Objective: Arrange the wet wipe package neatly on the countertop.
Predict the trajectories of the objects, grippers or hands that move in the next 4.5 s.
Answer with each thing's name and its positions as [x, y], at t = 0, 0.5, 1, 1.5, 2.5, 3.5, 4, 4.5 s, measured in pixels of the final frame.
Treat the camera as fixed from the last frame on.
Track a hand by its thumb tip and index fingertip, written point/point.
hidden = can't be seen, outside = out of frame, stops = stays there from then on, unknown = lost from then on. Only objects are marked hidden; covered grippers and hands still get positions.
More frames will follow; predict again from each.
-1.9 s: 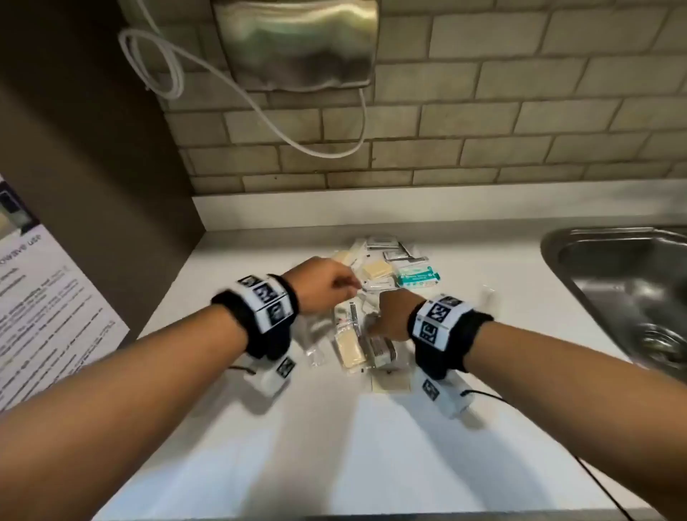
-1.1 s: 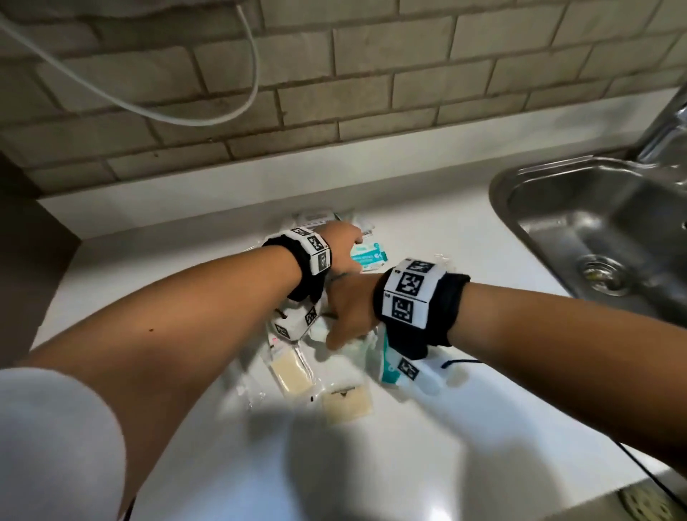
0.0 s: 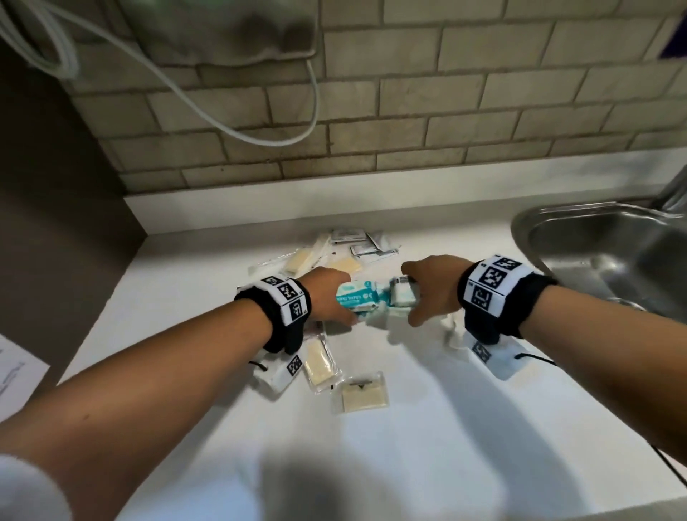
teal wet wipe pack: [357, 295] [375, 290] [243, 277] [191, 303] [111, 335] [87, 360] stops
teal wet wipe pack: hidden hidden hidden hidden hidden [148, 273] [156, 295] [145, 285]
teal wet wipe pack: [401, 294] [389, 251] [303, 272] [285, 297] [149, 245] [177, 241] [177, 261] [163, 277]
teal wet wipe pack: hidden hidden hidden hidden hidden [182, 236] [182, 252] [165, 259]
left hand: [358, 321]/[349, 299] [362, 308]/[364, 292] [239, 293]/[233, 276] [204, 318]/[196, 297] [154, 360]/[138, 341] [156, 302]/[144, 267] [133, 306]/[154, 279] [164, 294]/[139, 290]
right hand: [407, 321]/[412, 286] [380, 273]/[401, 248] [306, 306]/[325, 279] [296, 330]/[310, 312] [142, 275]/[155, 250] [165, 270]/[176, 239] [182, 268]/[191, 256] [154, 271]/[178, 268]

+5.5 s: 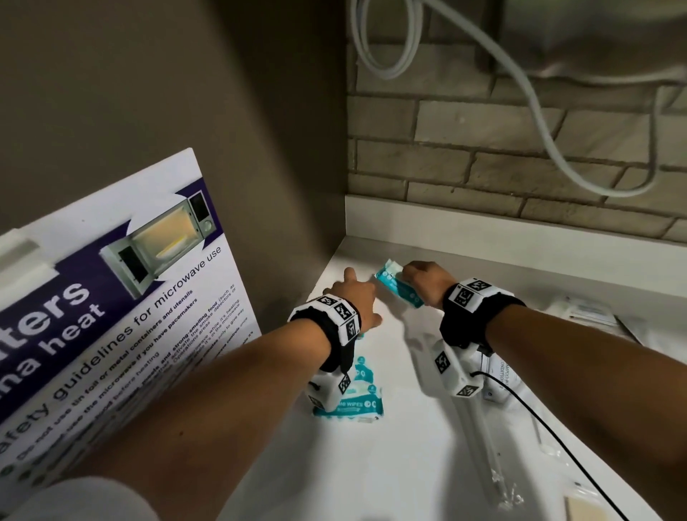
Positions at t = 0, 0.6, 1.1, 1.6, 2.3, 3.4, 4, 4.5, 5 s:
teal wet wipe pack: [354, 405] [354, 405] [354, 405] [354, 405] [354, 405] [354, 405] [360, 427] [343, 391] [340, 374]
teal wet wipe pack: [360, 376] [360, 376] [360, 376] [360, 376] [360, 376] [360, 376] [354, 415] [348, 378] [346, 359]
teal wet wipe pack: hidden hidden [328, 350] [351, 343] [360, 351] [359, 347] [339, 337] [343, 331] [336, 319]
teal wet wipe pack: hidden [378, 322] [368, 319] [361, 314] [367, 308] [368, 303] [343, 295] stops
teal wet wipe pack: [399, 284] [394, 292] [372, 283] [367, 284] [348, 282] [344, 282] [357, 281] stops
left hand: [381, 318]/[368, 302] [356, 315]/[381, 298] [350, 338]/[326, 306] [357, 317]/[324, 311] [371, 326]/[358, 293] [370, 321]/[358, 291] [358, 449]/[353, 367] [327, 397]/[347, 342] [323, 360]/[343, 322]
right hand: [402, 273]/[401, 285] [394, 284]/[389, 285] [374, 325]/[369, 300] [374, 293]/[367, 285] [365, 291]/[361, 286] [358, 287]/[349, 282] [352, 352]/[341, 328] [351, 328]/[338, 320] [352, 323]/[340, 316]

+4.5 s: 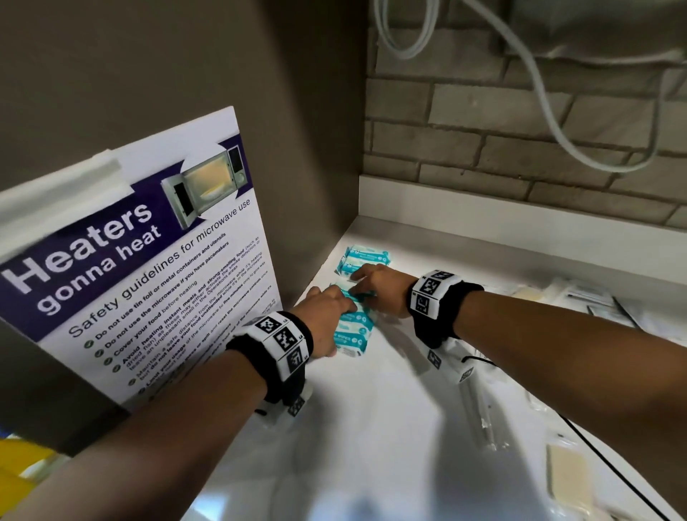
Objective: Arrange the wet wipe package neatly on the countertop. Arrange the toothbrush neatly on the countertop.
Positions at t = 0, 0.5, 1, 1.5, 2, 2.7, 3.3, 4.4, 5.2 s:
teal wet wipe pack: [351, 339] [348, 328] [348, 328] [348, 325] [343, 324] [344, 326] [332, 320] stops
teal wet wipe pack: [356, 320] [355, 310] [351, 309] [342, 304] stops
teal wet wipe pack: [352, 298] [346, 288] [349, 291] [339, 284] [338, 284] [342, 283] [353, 285] stops
toothbrush in clear wrapper: [480, 406] [480, 406] [480, 406] [480, 406] [480, 406] [480, 406] [480, 406] [543, 311] [491, 274]
toothbrush in clear wrapper: hidden hidden hidden hidden hidden hidden [530, 352] [571, 305] [509, 273]
left hand: [335, 351]/[356, 306] [333, 319]/[353, 288] [329, 329]/[341, 294] [344, 337]/[330, 308] [337, 338]/[326, 309] [333, 344]/[326, 315] [505, 345]/[451, 349] [573, 316]/[550, 304] [490, 294]/[481, 278]
right hand: [360, 293]/[348, 287] [361, 290]/[350, 285] [361, 289]/[350, 283] [351, 300]/[341, 291] [353, 300]/[342, 288] [358, 301]/[345, 289] [526, 310]/[549, 297] [594, 277]/[603, 256] [514, 309]/[540, 282]

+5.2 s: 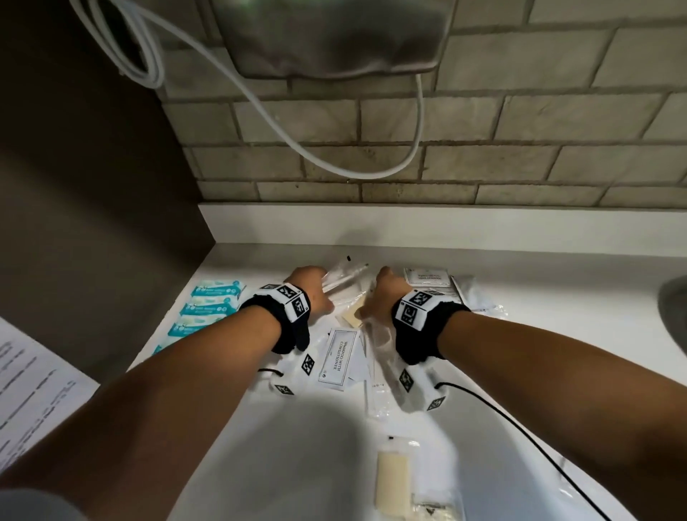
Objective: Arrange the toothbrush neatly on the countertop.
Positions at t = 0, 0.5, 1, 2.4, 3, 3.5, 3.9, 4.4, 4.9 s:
toothbrush in clear wrapper: [338, 281] [333, 292] [313, 330] [412, 324] [363, 345] [247, 341] [228, 335] [218, 326] [242, 338]
toothbrush in clear wrapper: [343, 281] [340, 290] [320, 328] [420, 321] [371, 343] [256, 339] [237, 333] [226, 326] [250, 341]
toothbrush in clear wrapper: hidden [348, 290] [323, 330] [424, 322] [375, 343] [268, 334] [245, 332] [234, 325] [260, 342]
toothbrush in clear wrapper: [376, 376] [376, 376] [364, 376] [462, 329] [491, 352] [299, 360] [251, 327] [224, 331] [250, 351]
toothbrush in clear wrapper: hidden hidden hidden hidden [484, 336] [321, 329] [272, 313] [243, 322] [268, 343]
flat white sachet: [338, 357] [338, 357] [338, 357] [338, 357] [338, 357] [338, 357] [338, 357] [338, 357] [309, 350]
left hand: [333, 304]/[326, 289] [321, 309]/[323, 308] [309, 337]/[305, 351] [399, 340]/[401, 340] [363, 343]/[353, 356] [272, 350]/[266, 339] [260, 334]/[249, 317] [261, 338]/[243, 301] [277, 354]/[256, 317]
right hand: [357, 314]/[382, 280] [412, 329]/[439, 297] [358, 358]/[367, 348] [463, 351]/[470, 335] [472, 357]/[501, 349] [314, 328]/[322, 317] [269, 308]/[277, 310] [252, 275]/[268, 273] [303, 371]/[309, 351]

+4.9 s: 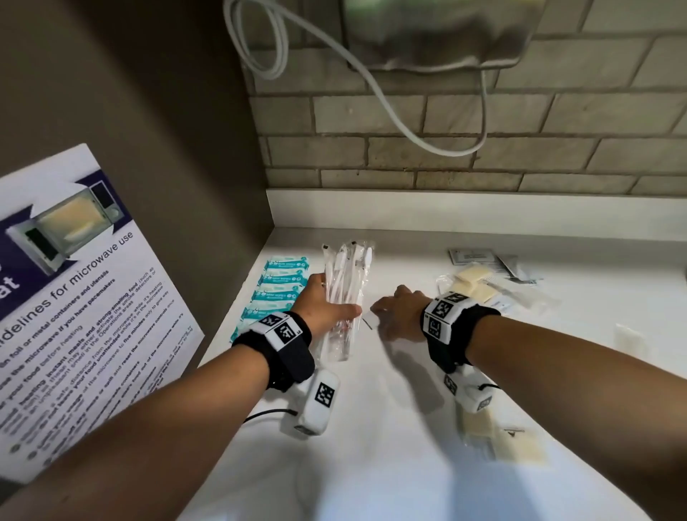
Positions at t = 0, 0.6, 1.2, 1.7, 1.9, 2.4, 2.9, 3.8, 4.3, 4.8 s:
toothbrush in clear wrapper: [333, 295] [376, 317] [367, 321] [343, 299] [344, 308] [340, 317] [332, 312] [329, 283] stops
toothbrush in clear wrapper: [340, 298] [384, 320] [376, 321] [370, 320] [364, 319] [353, 321] [352, 321] [353, 324] [361, 299] [352, 307]
toothbrush in clear wrapper: [348, 299] [392, 323] [383, 323] [376, 295] [373, 295] [384, 281] [384, 281] [379, 276] [385, 298] [372, 311]
toothbrush in clear wrapper: [353, 299] [400, 325] [395, 320] [397, 280] [397, 278] [403, 283] stops
toothbrush in clear wrapper: [362, 295] [412, 325] [407, 325] [420, 286] stops
flat white sachet: [371, 319] [454, 359] hidden hidden hidden hidden hidden hidden hidden hidden
left hand: [364, 309]/[337, 282] [411, 334]/[382, 309] [387, 307]/[368, 315] [359, 280]/[334, 280] [343, 295]/[329, 285] [340, 315]/[327, 309] [329, 313]/[321, 316] [355, 312]/[352, 299] [364, 318]/[351, 318] [353, 316]/[343, 308]
right hand: [383, 326]/[382, 313] [461, 394]/[458, 361] [400, 336]/[406, 310] [368, 327]/[366, 300] [372, 334]/[371, 309] [352, 341]/[354, 317] [356, 345]/[355, 318] [365, 314]/[370, 297] [390, 322]/[396, 317] [371, 326]/[372, 321]

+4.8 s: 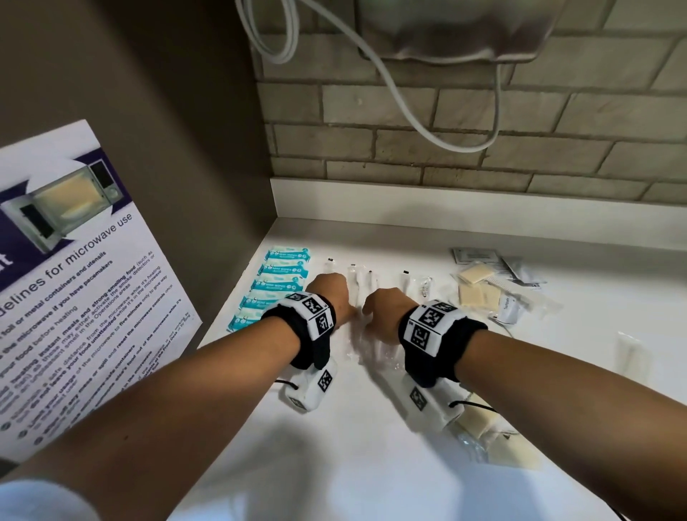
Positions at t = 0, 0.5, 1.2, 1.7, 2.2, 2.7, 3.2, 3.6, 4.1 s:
toothbrush in clear wrapper: [352, 301] [349, 310] [352, 279] stops
toothbrush in clear wrapper: [371, 306] [373, 313] [373, 314] [375, 288] [373, 281] stops
toothbrush in clear wrapper: [405, 280] [405, 280] [409, 320] [404, 317] [401, 318] [398, 311] stops
toothbrush in clear wrapper: [425, 287] [425, 287] [429, 317] [432, 318] [422, 323] stops
left hand: [352, 311]/[343, 301] [354, 341]/[354, 305] [406, 333]/[410, 299] [420, 353]/[414, 309] [408, 351]/[413, 315] [406, 358]/[397, 324] [412, 359]/[398, 321] stops
right hand: [370, 322]/[371, 316] [365, 352]/[380, 323] [415, 353]/[426, 322] [422, 351]/[431, 331] [431, 341]/[432, 316] [434, 341]/[437, 321] [424, 345]/[432, 317] [435, 355]/[429, 316] [431, 361]/[427, 314]

